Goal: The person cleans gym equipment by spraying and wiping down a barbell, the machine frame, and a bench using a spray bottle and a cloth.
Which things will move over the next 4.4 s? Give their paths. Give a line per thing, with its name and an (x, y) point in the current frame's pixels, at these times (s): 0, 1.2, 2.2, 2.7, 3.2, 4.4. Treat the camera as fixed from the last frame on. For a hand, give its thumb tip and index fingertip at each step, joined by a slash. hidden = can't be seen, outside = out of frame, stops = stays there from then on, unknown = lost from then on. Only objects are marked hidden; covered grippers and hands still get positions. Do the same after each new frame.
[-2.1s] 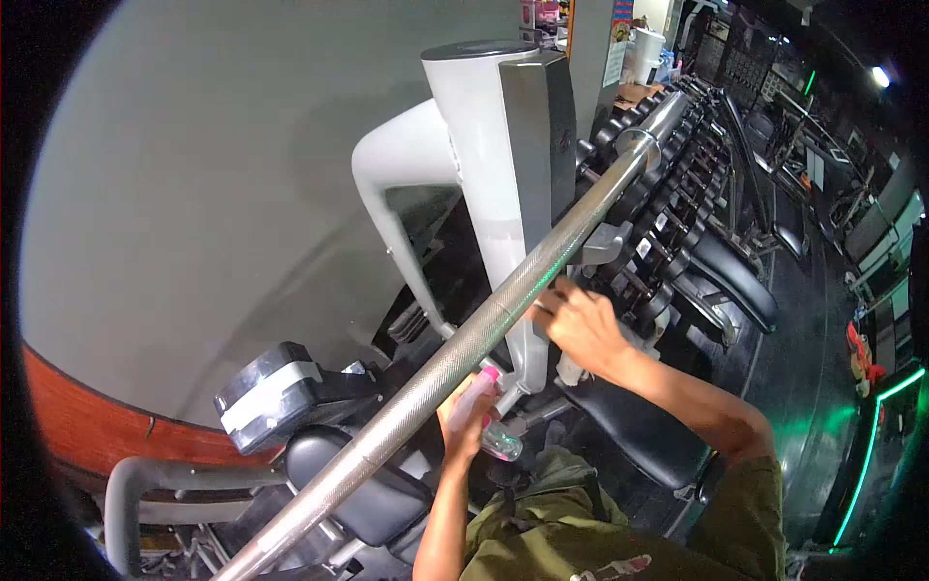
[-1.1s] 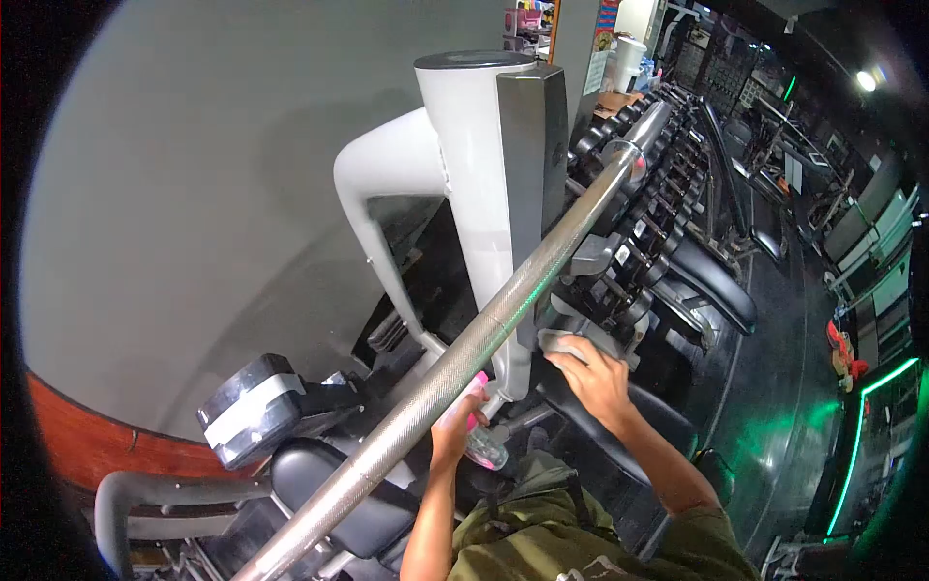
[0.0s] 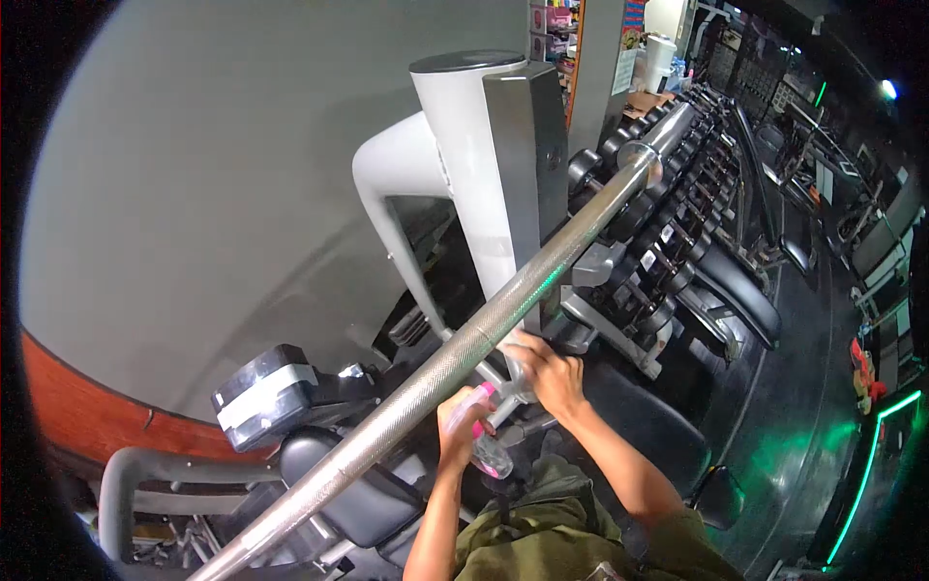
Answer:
clear spray bottle with pink nozzle: (480, 437) (594, 385) (705, 129) (655, 144) (618, 187) (641, 150)
gray cleaning cloth: (515, 353) (692, 256) (546, 27) (506, 112) (548, 81) (464, 50)
left hand: (481, 404)/(489, 408) (610, 336)/(594, 345) (659, 52)/(641, 78) (595, 68)/(582, 103) (570, 119)/(518, 113) (602, 81)/(588, 140)
right hand: (528, 362)/(508, 346) (686, 230)/(660, 199) (533, 10)/outside (490, 103)/(472, 78) (543, 94)/(527, 49) (473, 62)/(452, 38)

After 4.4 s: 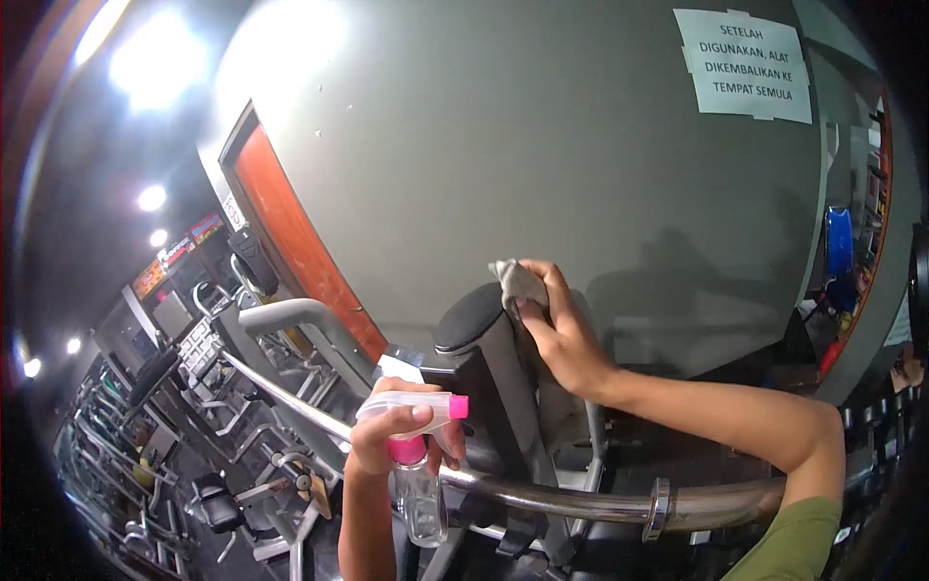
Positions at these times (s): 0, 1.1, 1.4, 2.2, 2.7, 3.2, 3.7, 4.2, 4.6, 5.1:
clear spray bottle with pink nozzle: (415, 468) (416, 466) (420, 469) (412, 470) (392, 541) (445, 578) (495, 558) (502, 554) (487, 543) (488, 542)
gray cleaning cloth: (521, 290) (535, 424) (535, 388) (545, 333) (491, 482) (555, 563) (570, 542) (554, 507) (566, 494) (567, 482)
left hand: (418, 408)/(452, 437) (415, 411)/(449, 440) (414, 414)/(450, 439) (422, 406)/(453, 436) (424, 499)/(439, 510) (477, 558)/(464, 563) (533, 543)/(519, 530) (532, 534)/(522, 523) (510, 523)/(512, 521) (514, 520)/(515, 520)
right hand: (517, 308)/(518, 273) (534, 437)/(516, 437) (552, 407)/(531, 397) (563, 339)/(540, 321) (490, 477)/(475, 437) (552, 551)/(566, 528) (564, 542)/(577, 527) (548, 512)/(561, 494) (559, 490)/(568, 476) (556, 474)/(565, 459)

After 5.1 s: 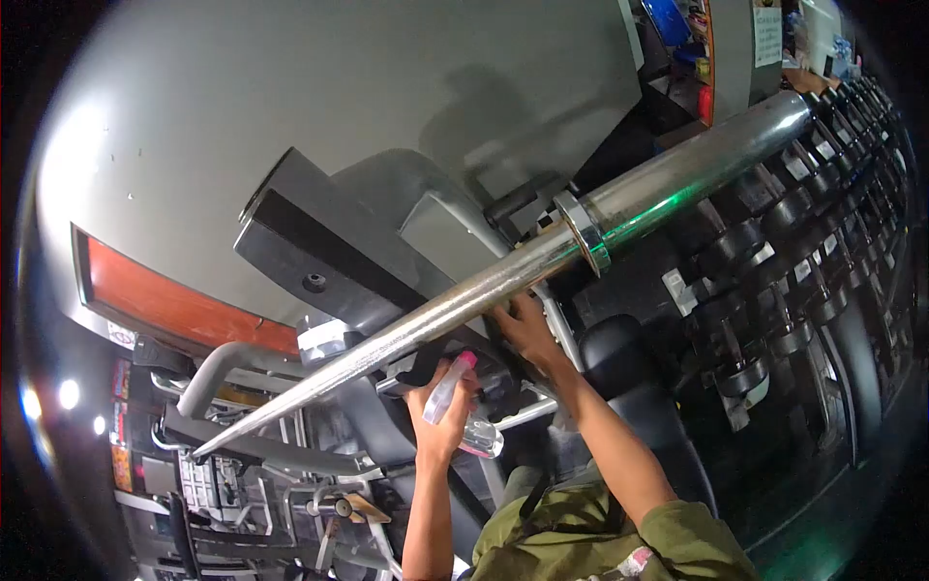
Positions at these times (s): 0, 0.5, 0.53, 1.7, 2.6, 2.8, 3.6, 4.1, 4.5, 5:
clear spray bottle with pink nozzle: (463, 414) (446, 431) (444, 433) (469, 438) (476, 429) stops
gray cleaning cloth: (504, 311) (461, 369) (465, 372) (533, 383) (530, 390) (533, 348) (538, 368) (543, 366) (541, 368) (539, 358)
left hand: (466, 371)/(472, 374) (442, 397)/(456, 397) (441, 398)/(455, 399) (464, 404)/(480, 406) (463, 399)/(480, 400) (465, 399)/(484, 398) (462, 396)/(481, 400) (459, 395)/(480, 394) stops
right hand: (486, 309)/(486, 291) (459, 383)/(455, 342) (462, 377)/(459, 338) (526, 379)/(522, 358) (525, 397)/(520, 373) (532, 348)/(530, 333) (536, 375)/(535, 355) (541, 373)/(539, 353) (540, 377)/(537, 357) (539, 365)/(538, 346)

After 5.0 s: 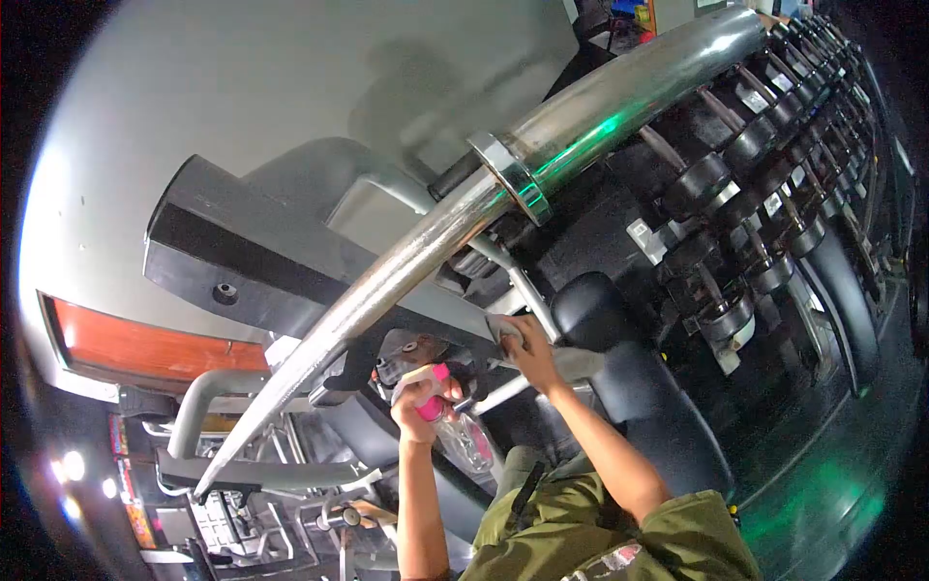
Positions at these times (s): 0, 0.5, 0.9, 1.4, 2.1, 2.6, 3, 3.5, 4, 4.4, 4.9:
clear spray bottle with pink nozzle: (447, 421) (430, 447) (400, 513) (436, 540) (521, 542) (554, 527) (485, 546) (391, 539) (370, 504) (348, 466) (342, 446)
gray cleaning cloth: (504, 331) (543, 383) (532, 421) (579, 507) (630, 512) (634, 494) (546, 511) (439, 517) (371, 462) (375, 431) (369, 431)
left hand: (415, 383)/(441, 376) (411, 411)/(434, 408) (389, 490)/(413, 486) (436, 520)/(448, 520) (528, 517)/(535, 517) (542, 501)/(551, 498) (462, 525)/(475, 523) (369, 523)/(379, 517) (350, 488)/(361, 484) (328, 449)/(336, 443) (322, 427)/(335, 426)
right hand: (505, 339)/(500, 318) (539, 362)/(532, 359) (533, 407)/(531, 383) (589, 495)/(592, 479) (639, 503)/(638, 490) (640, 485)/(633, 472) (546, 510)/(542, 490) (436, 517)/(438, 497) (361, 457)/(361, 442) (367, 425)/(368, 411) (364, 429)/(370, 412)

